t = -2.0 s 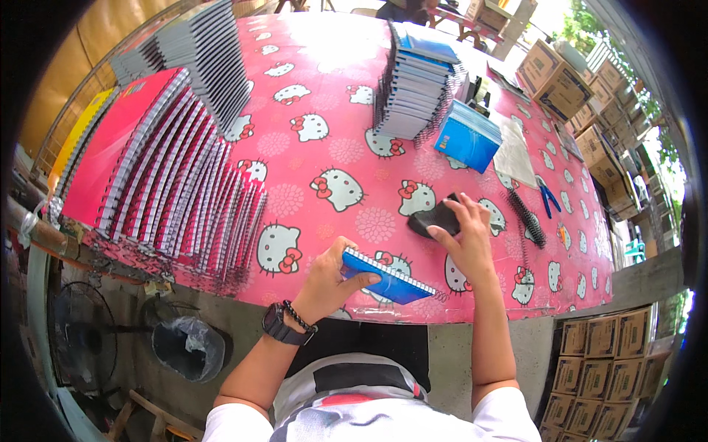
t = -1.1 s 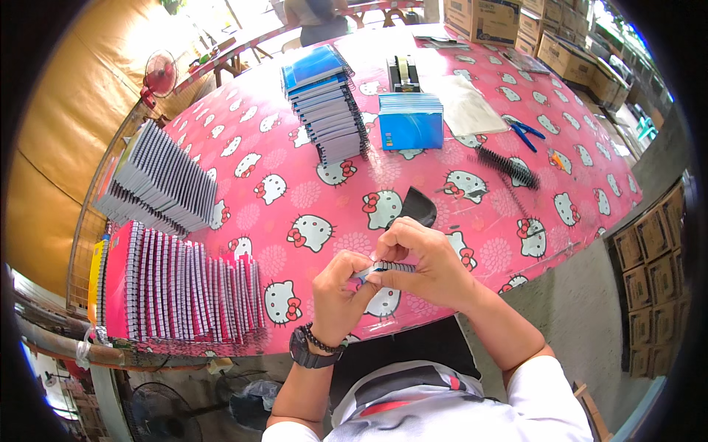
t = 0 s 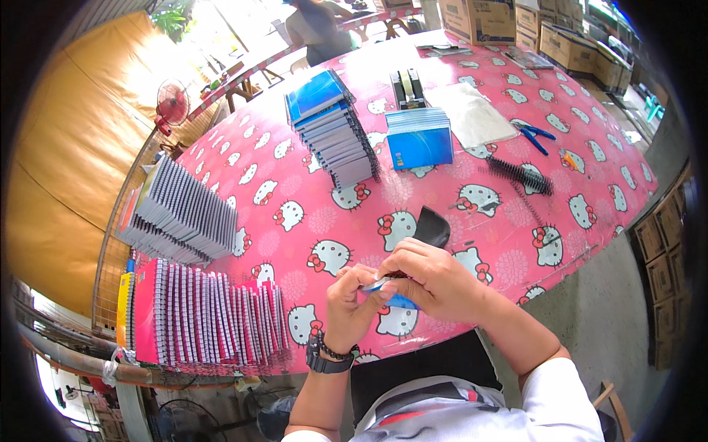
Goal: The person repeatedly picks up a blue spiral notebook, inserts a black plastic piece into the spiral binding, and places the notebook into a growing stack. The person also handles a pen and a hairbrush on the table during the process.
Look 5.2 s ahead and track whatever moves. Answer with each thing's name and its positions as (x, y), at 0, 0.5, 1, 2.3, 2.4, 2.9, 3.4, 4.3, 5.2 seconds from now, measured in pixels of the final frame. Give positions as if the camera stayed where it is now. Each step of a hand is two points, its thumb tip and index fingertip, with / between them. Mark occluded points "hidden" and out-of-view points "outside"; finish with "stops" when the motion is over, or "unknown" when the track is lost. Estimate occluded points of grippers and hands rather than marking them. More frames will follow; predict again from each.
black curved plastic piece: (431, 228) (431, 228) (431, 228) (431, 228) (431, 228) (431, 228) (431, 228) (431, 228) (428, 244)
blue spiral notebook: (392, 294) (286, 73) (320, 91) stops
blue spiral notebook: (420, 148) (420, 148) (419, 153) (389, 302) (389, 302) (385, 302) (385, 303) (381, 315) (386, 319)
black spiral coil: (535, 217) (535, 217) (535, 217) hidden hidden (429, 282) (447, 288) (456, 317) (460, 316)
left hand: (393, 287)/(379, 284) (265, 98)/(253, 98) (302, 119)/(283, 124) (408, 307)/(421, 282) (409, 306)/(421, 283) (411, 301)/(415, 284) (408, 305)/(417, 287) (424, 316)/(418, 299) (418, 321)/(412, 308)
right hand: (388, 288)/(389, 275) (444, 172)/(448, 152) (448, 146)/(455, 140) (476, 240)/(468, 227) (470, 252)/(461, 240) (431, 287)/(429, 274) (447, 294)/(439, 282) outside (428, 274)/(425, 232)

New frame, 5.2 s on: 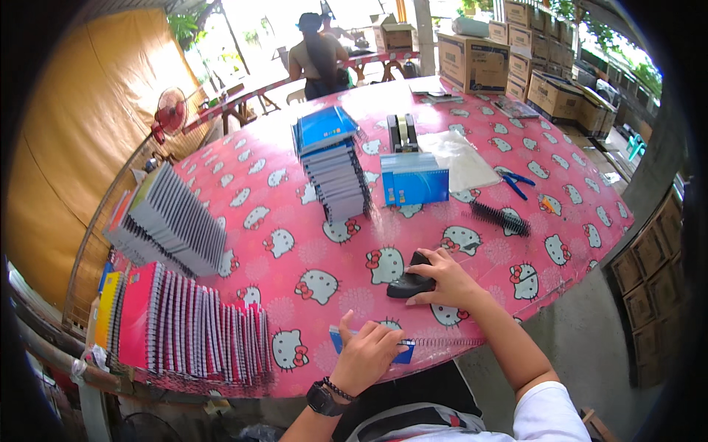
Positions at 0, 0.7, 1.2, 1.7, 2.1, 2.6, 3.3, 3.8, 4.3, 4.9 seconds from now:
black curved plastic piece: (413, 278) (423, 329) (410, 311) (383, 303) (430, 260) stops
blue spiral notebook: (372, 346) (379, 345) (397, 332) (404, 328) (405, 328) (394, 319) (317, 178) (297, 133) (331, 124) (331, 124)
blue spiral notebook: (416, 187) (416, 187) (416, 187) (416, 187) (416, 187) (416, 187) (416, 187) (416, 187) (416, 186) (383, 311)
black spiral coil: (445, 343) (438, 344) (424, 330) (402, 324) (396, 321) (398, 316) hidden hidden hidden hidden
left hand: (403, 349)/(397, 336) (391, 348)/(381, 324) (379, 331)/(365, 321) (381, 333)/(366, 323) (381, 329)/(368, 320) (394, 322)/(382, 317) (279, 124)/(283, 135) (308, 103)/(308, 102) (356, 269)/(342, 250) (368, 317)/(356, 297)
right hand: (412, 307)/(410, 268) (426, 335)/(410, 320) (430, 303)/(407, 307) (395, 315)/(386, 305) (423, 275)/(428, 246) (381, 327)/(391, 311) (425, 222)/(426, 215) (427, 228)/(427, 224) (444, 185)/(450, 175) (418, 306)/(420, 295)

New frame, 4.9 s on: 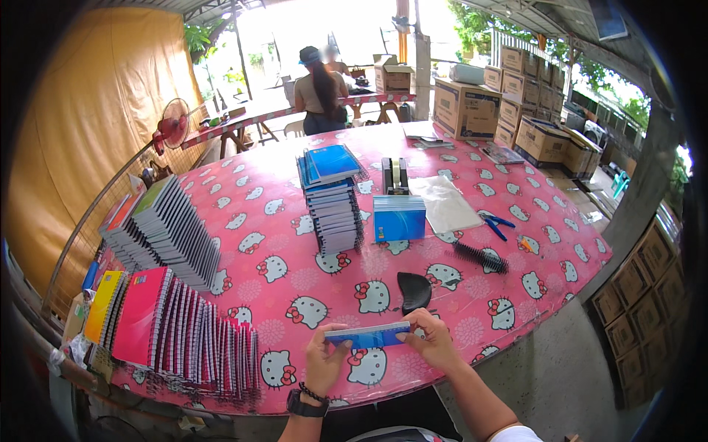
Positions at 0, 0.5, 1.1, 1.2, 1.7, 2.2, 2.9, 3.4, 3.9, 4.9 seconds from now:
black curved plastic piece: (415, 291) (415, 291) (415, 291) (415, 291) (415, 291) (415, 291) (415, 291) (410, 294) (403, 299) (385, 354)
blue spiral notebook: (368, 336) (361, 348) (367, 339) (368, 337) (354, 339) (352, 343) (352, 347) (349, 352) (346, 354) (335, 354)
black spiral coil: hidden hidden hidden (460, 264) (464, 262) (416, 332) (413, 343) (425, 355) (413, 355) (401, 371)
left hand: (353, 343)/(342, 324) (367, 351)/(374, 331) (368, 350)/(382, 338) (370, 351)/(384, 339) (363, 351)/(374, 340) (373, 349)/(374, 338) (381, 353)/(380, 340) (392, 361)/(387, 352) (393, 366)/(386, 357) (363, 360)/(320, 331)
right hand: (399, 333)/(401, 324) (388, 317)/(386, 310) (460, 267)/(458, 258) (462, 267)/(458, 260) (459, 264)/(454, 254) (414, 340)/(406, 330) (408, 348)/(396, 324) (422, 318)/(403, 287) (405, 321)/(403, 294) (402, 357)/(389, 349)

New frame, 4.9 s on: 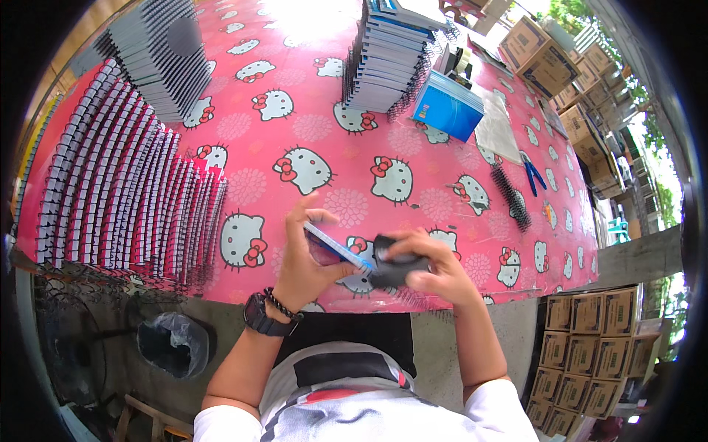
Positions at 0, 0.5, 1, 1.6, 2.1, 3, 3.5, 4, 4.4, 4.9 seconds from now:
black curved plastic piece: (398, 265) (391, 234) (376, 226) (366, 239) (434, 200) stops
blue spiral notebook: (341, 250) (356, 255) (365, 260) (372, 260) (377, 247) (387, 268) (385, 270) (394, 265) (395, 261) (407, 262)
black spiral coil: (409, 296) (397, 274) (387, 266) (394, 262) (384, 230) (395, 248) (385, 243) (402, 249) (402, 256) hidden
left hand: (363, 262)/(321, 204) (361, 263)/(331, 233) (361, 264)/(334, 232) (363, 258)/(334, 226) (358, 236)/(348, 223) (384, 254)/(383, 238) (373, 253)/(370, 238) (373, 253)/(370, 238) (373, 256)/(372, 243) (398, 238)/(397, 225)
right hand: (421, 279)/(399, 258) (400, 262)/(390, 239) (380, 240)/(374, 220) (377, 250)/(359, 228) (426, 211)/(442, 185) (370, 287)/(395, 208) (396, 250)/(403, 223) (395, 252)/(403, 229) (388, 264)/(404, 243) (417, 240)/(424, 229)

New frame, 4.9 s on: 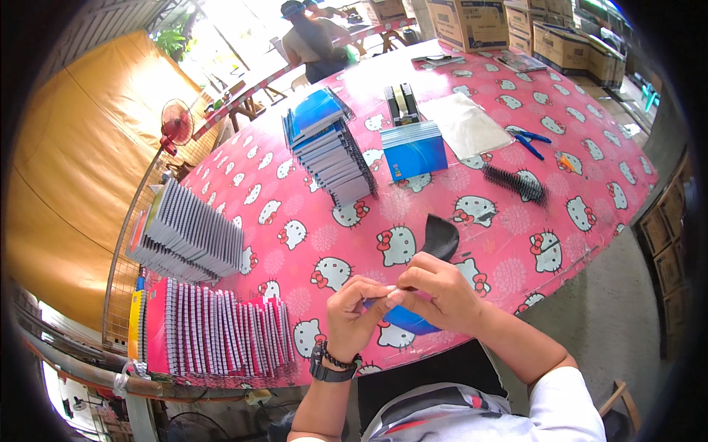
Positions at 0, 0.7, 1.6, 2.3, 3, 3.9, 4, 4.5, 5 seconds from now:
black curved plastic piece: (440, 238) (440, 238) (440, 238) (440, 238) (440, 238) (440, 238) (440, 238) (425, 249) (445, 231)
blue spiral notebook: (403, 315) (294, 107) (314, 114) (314, 113) (313, 117) (315, 119) (315, 118) (305, 117) (302, 118)
left hand: (394, 300)/(387, 291) (278, 118)/(264, 123) (310, 130)/(287, 121) (303, 130)/(291, 123) (293, 136)/(285, 130) (299, 136)/(289, 127) (299, 136)/(289, 127) (312, 137)/(295, 133) (340, 228)/(329, 218)
right hand: (395, 299)/(401, 287) (365, 100)/(366, 92) (313, 81)/(311, 94) (318, 82)/(314, 96) (322, 85)/(319, 100) (320, 87)/(320, 101) (322, 83)/(321, 99) (419, 271)/(402, 247) (423, 153)/(417, 142)

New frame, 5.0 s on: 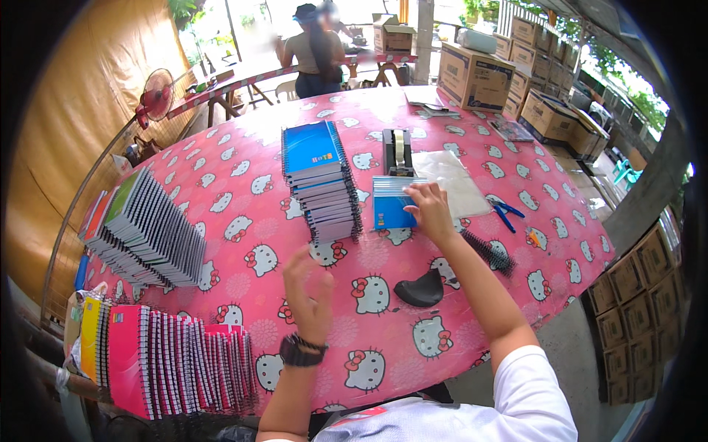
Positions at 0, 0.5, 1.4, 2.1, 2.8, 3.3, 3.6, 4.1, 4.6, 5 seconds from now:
blue spiral notebook: (397, 211) (393, 238) (401, 316) (382, 307) (368, 304) (371, 300) (367, 300) (361, 299) (345, 300) (332, 319)
black spiral coil: hidden hidden hidden (477, 270) (410, 311) (423, 309) (423, 307) (426, 313) (406, 331) (413, 325)
bundle of black spiral coils: (487, 252) (487, 252) (490, 248) (500, 244) (493, 249) stops
left hand: (327, 275)/(317, 262) (340, 307)/(310, 286) (361, 323)/(370, 315) (363, 327)/(372, 320) (370, 325)/(375, 318) (371, 326)/(374, 318) (371, 328)/(375, 320) (370, 328)/(372, 319) (381, 336)/(381, 321) (390, 333)/(384, 326)
right hand: (409, 207)/(406, 195) (425, 240)/(427, 232) (470, 247)/(475, 231) (495, 238)/(498, 228) (413, 315)/(402, 301) (409, 325)/(402, 315) (408, 324)/(403, 320) (408, 324)/(400, 322) (395, 330)/(391, 312) (423, 283)/(440, 258)

